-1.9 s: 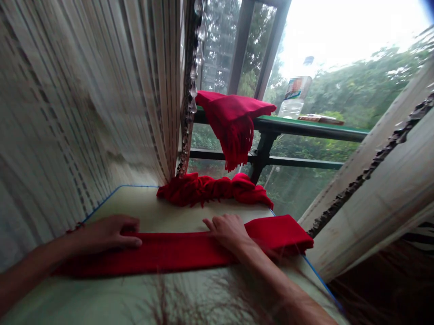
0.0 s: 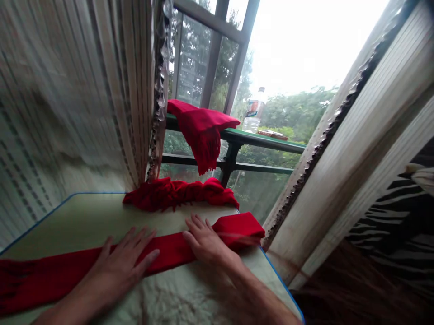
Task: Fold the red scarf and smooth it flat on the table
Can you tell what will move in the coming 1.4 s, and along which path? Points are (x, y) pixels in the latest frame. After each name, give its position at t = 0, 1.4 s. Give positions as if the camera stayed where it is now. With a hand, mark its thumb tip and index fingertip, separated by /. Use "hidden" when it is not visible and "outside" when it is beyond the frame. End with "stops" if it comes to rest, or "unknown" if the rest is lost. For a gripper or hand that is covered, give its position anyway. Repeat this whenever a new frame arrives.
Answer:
long folded red fringed scarf: (163, 253) (152, 259)
left hand: (153, 252)/(157, 233) (170, 269)/(174, 238)
right hand: (185, 232)/(185, 217) (174, 246)/(177, 224)

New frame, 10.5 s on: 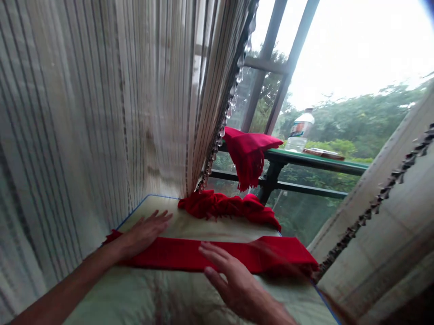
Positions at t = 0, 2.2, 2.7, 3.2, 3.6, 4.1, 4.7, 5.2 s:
long folded red fringed scarf: (203, 255) hidden (198, 251) (198, 255) (198, 255) (198, 256) (198, 255) (194, 256)

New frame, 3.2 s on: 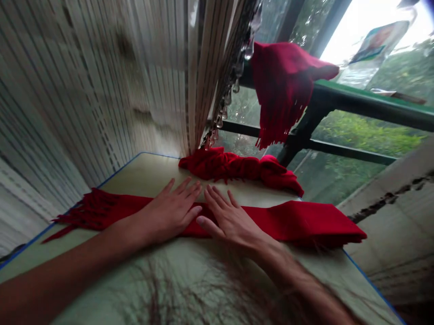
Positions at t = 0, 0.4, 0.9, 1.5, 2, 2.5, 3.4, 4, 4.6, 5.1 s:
left hand: (198, 208)/(201, 189) (200, 210)/(200, 192) (202, 210)/(204, 192) (201, 210)/(204, 193) (201, 211)/(204, 193) (196, 208)/(203, 193) (209, 230)/(216, 202) (211, 232)/(213, 203) (204, 231)/(210, 202) (211, 213)/(216, 194)
right hand: (195, 221)/(203, 190) (197, 220)/(205, 191) (199, 218)/(205, 191) (196, 223)/(205, 193) (195, 225)/(205, 194) (195, 223)/(202, 193) (198, 217)/(200, 190) (234, 205)/(237, 190) (232, 192)/(230, 181) (229, 205)/(228, 191)

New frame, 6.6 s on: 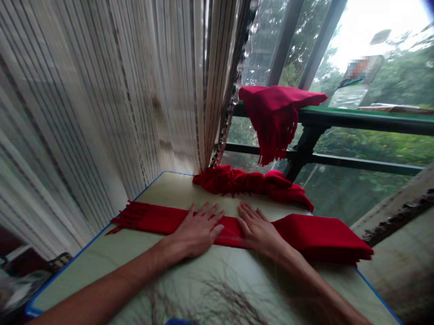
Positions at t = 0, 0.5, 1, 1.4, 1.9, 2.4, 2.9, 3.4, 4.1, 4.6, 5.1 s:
long folded red fringed scarf: (229, 231) (227, 230) (223, 230) stops
left hand: (222, 226)/(225, 212) (189, 211)/(193, 197) (215, 232)/(216, 212) (161, 217)/(166, 202) (204, 242)/(208, 222) (167, 228)/(173, 211) (159, 223)/(163, 205) (152, 222)/(158, 212) (159, 209)/(160, 209) (160, 210)/(155, 215) (159, 215)/(155, 213)
right hand: (240, 219)/(239, 207) (240, 216)/(239, 205) (226, 229)/(227, 211) stops

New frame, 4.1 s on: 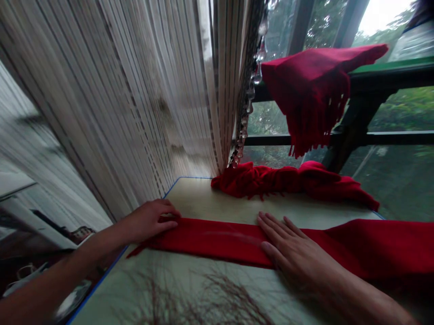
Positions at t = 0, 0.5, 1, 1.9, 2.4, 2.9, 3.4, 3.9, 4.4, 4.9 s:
left hand: (178, 221)/(180, 219) (181, 223)/(176, 227) (179, 228)/(175, 225) (180, 221)/(173, 226) (182, 222)/(175, 220) (179, 222)/(174, 219) (175, 220)/(172, 218) (169, 218)/(168, 219) (169, 216)/(169, 215) (173, 212)/(173, 214)

